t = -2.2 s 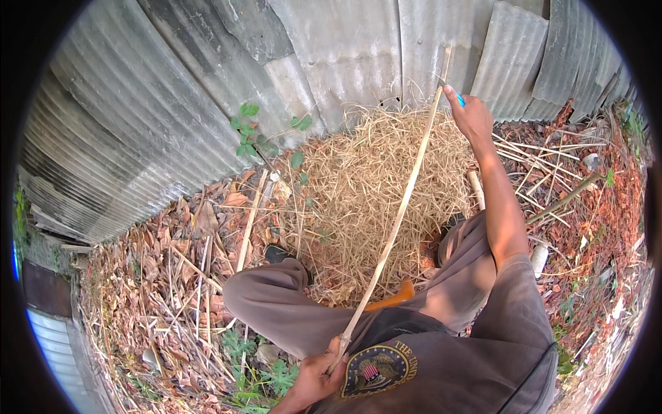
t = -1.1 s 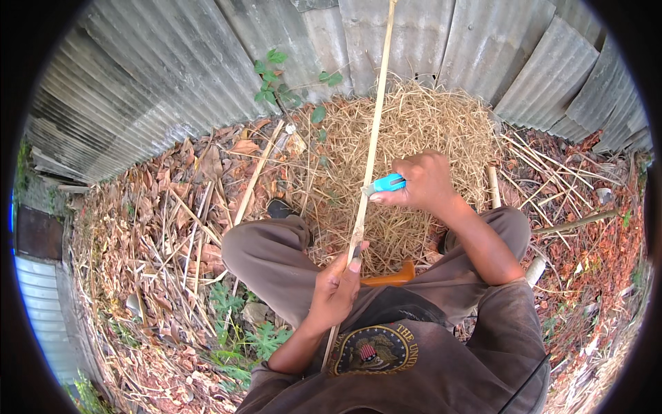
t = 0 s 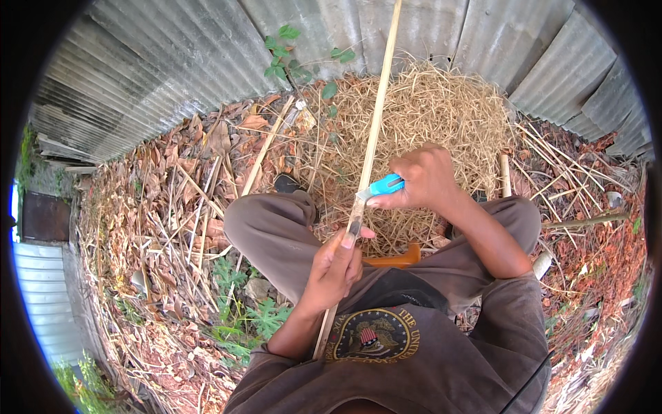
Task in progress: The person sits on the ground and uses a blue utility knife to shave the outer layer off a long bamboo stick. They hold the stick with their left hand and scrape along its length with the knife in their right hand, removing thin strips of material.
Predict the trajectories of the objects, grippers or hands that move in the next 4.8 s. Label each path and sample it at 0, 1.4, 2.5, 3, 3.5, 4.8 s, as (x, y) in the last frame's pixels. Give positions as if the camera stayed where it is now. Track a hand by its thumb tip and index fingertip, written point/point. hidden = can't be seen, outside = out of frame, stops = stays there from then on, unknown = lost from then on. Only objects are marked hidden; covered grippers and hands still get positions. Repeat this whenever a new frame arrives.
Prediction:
long bamboo strip: (370, 155) (390, 175) (380, 164) (389, 169) (403, 204) (363, 160)
blue utility knife: (386, 186) (425, 133) (418, 132) (418, 139) (506, 85) (383, 174)
left hand: (349, 236)/(370, 233) (349, 253)/(367, 269) (345, 248)/(360, 267) (351, 256)/(365, 274) (348, 300)/(357, 317) (336, 251)/(344, 271)
right hand: (372, 208)/(409, 181) (401, 148)/(432, 145) (395, 149)/(427, 144) (393, 154)/(425, 147) (486, 68)/(493, 100) (370, 185)/(404, 168)

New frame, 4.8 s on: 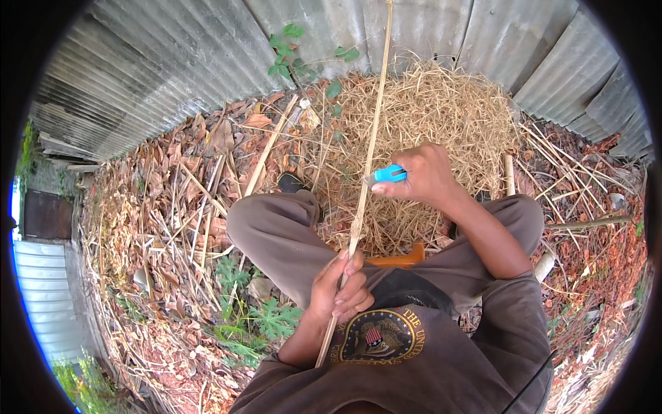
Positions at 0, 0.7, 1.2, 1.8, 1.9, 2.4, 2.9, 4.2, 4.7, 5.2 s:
long bamboo strip: (369, 160) (405, 187) (420, 205) (384, 142) (390, 139) (392, 146) (398, 161) (362, 151) (377, 144) (375, 146)
blue utility knife: (389, 174) (450, 94) (518, 77) (408, 169) (405, 182) (405, 171) (426, 130) (406, 163) (404, 144) (388, 178)
left hand: (341, 251)/(349, 272) (349, 289)/(357, 313) (335, 332)/(337, 351) (352, 226)/(364, 246) (358, 224)/(370, 244) (359, 233)/(370, 252) (358, 251)/(369, 274) (339, 242)/(348, 260) (349, 228)/(359, 248) (352, 237)/(360, 257)
right hand: (376, 185)/(410, 169) (432, 95)/(455, 108) (504, 65)/(515, 90) (400, 180)/(421, 170) (396, 193)/(419, 179) (393, 186)/(421, 165) (416, 127)/(434, 136) (395, 174)/(423, 168) (387, 162)/(419, 151) (378, 180)/(411, 169)

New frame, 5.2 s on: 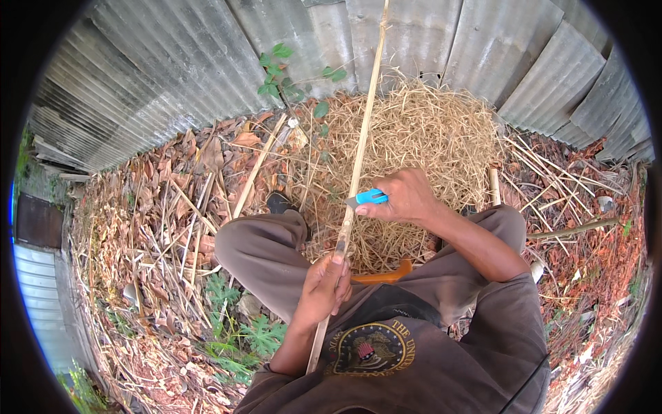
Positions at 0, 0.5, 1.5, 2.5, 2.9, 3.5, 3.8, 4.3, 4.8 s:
long bamboo strip: (358, 168) (383, 184) (354, 192) (384, 209) (346, 198) (346, 185) (348, 189) (356, 195) (346, 190)
blue utility knife: (371, 198) (414, 128) (375, 182) (433, 110) (370, 175) (361, 214) (364, 206) (382, 164) (358, 223)
left hand: (337, 256)/(346, 275) (355, 269)/(359, 287) (327, 276)/(340, 294) (337, 326)/(343, 342) (323, 283)/(334, 302) (332, 273)/(334, 290) (333, 279)/(337, 295) (341, 290)/(337, 297) (334, 280)/(330, 292)
right hand: (361, 201)/(394, 188) (394, 134)/(420, 143) (362, 190)/(393, 183) (416, 109)/(434, 135) (357, 189)/(387, 186) (349, 228)/(383, 210) (353, 219)/(387, 208) (373, 168)/(404, 172) (349, 236)/(378, 216)

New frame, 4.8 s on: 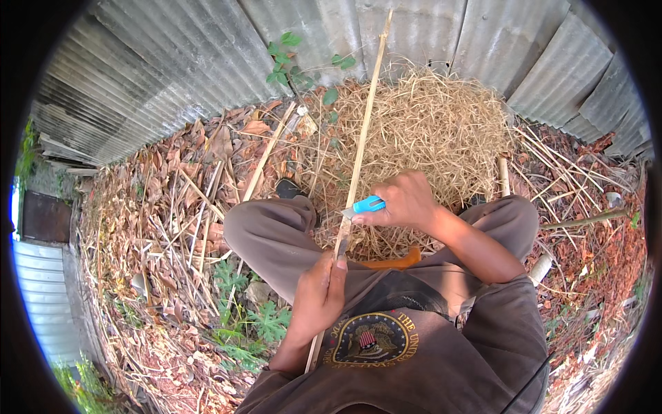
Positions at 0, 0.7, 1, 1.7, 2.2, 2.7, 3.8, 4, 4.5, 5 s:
long bamboo strip: (357, 171) (359, 166) (360, 171) (358, 174) (384, 179) (378, 179) (372, 153) (361, 149) (370, 151) (363, 150)
blue utility knife: (368, 205) (374, 180) (376, 187) (369, 198) (414, 120) (407, 128) (370, 209) (407, 146) (386, 171) (379, 184)
left hand: (343, 261)/(339, 274) (346, 263)/(341, 269) (342, 270)/(340, 276) (344, 259)/(342, 259) (354, 280)/(354, 278) (352, 278)/(356, 280) (329, 261)/(347, 280) (328, 242)/(348, 261) (340, 244)/(355, 260) (337, 245)/(351, 264)
right hand: (359, 217)/(389, 199) (367, 178)/(397, 174) (364, 200)/(396, 191) (358, 208)/(393, 195) (393, 130)/(421, 146) (390, 135)/(416, 145) (359, 215)/(392, 197) (385, 161)/(413, 164) (372, 182)/(405, 173) (367, 183)/(402, 173)

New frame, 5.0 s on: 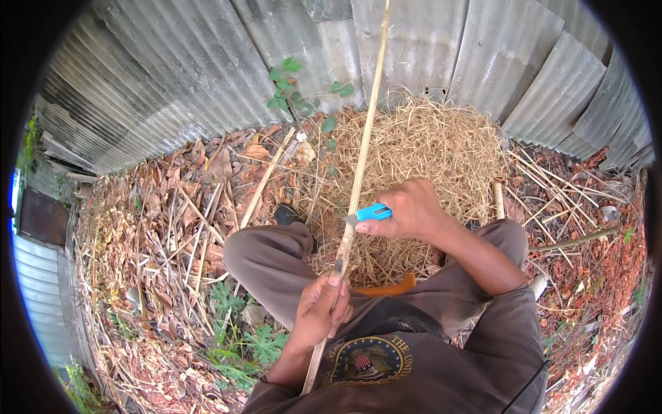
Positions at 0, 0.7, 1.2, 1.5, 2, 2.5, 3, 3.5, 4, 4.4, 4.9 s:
long bamboo strip: (358, 182) (368, 193) (368, 194) (366, 192) (405, 221) (357, 213) (376, 214) (394, 219) (362, 170) (358, 167) (353, 179)
blue utility knife: (372, 213) (395, 163) (389, 179) (384, 191) (461, 106) (386, 165) (419, 116) (505, 140) (387, 198) (374, 192) (377, 174)
left hand: (332, 273)/(345, 291) (340, 284)/(349, 300) (338, 280)/(348, 298) (339, 281)/(348, 298) (351, 328)/(359, 340) (330, 302)/(340, 317) (340, 321)/(345, 332) (331, 353)/(336, 360) (336, 256)/(353, 251) (344, 258)/(344, 237) (343, 262)/(343, 246)
right hand: (361, 213)/(395, 203) (378, 177)/(409, 177) (372, 191)/(405, 191) (368, 199)/(399, 188) (439, 95)/(452, 125) (372, 173)/(402, 179) (408, 114)/(429, 131) (496, 130)/(514, 146) (377, 210)/(408, 196) (365, 210)/(396, 187) (366, 192)/(395, 171)

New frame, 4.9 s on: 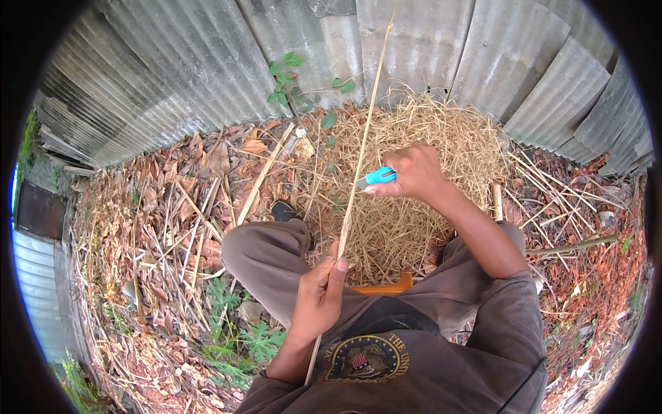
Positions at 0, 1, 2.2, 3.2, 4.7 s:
long bamboo strip: (356, 182) (364, 187) (374, 201) (353, 167) (406, 222)
blue utility knife: (380, 177) (388, 189) (411, 139) (443, 130) (464, 106)
left hand: (344, 266)/(344, 250) (343, 280)/(339, 263) (343, 309)/(340, 285) (329, 266)/(337, 241) (349, 340)/(354, 317)
right hand: (368, 195)/(398, 174) (376, 202)/(408, 194) (395, 145)/(424, 151) (428, 133)/(450, 147) (449, 101)/(468, 116)

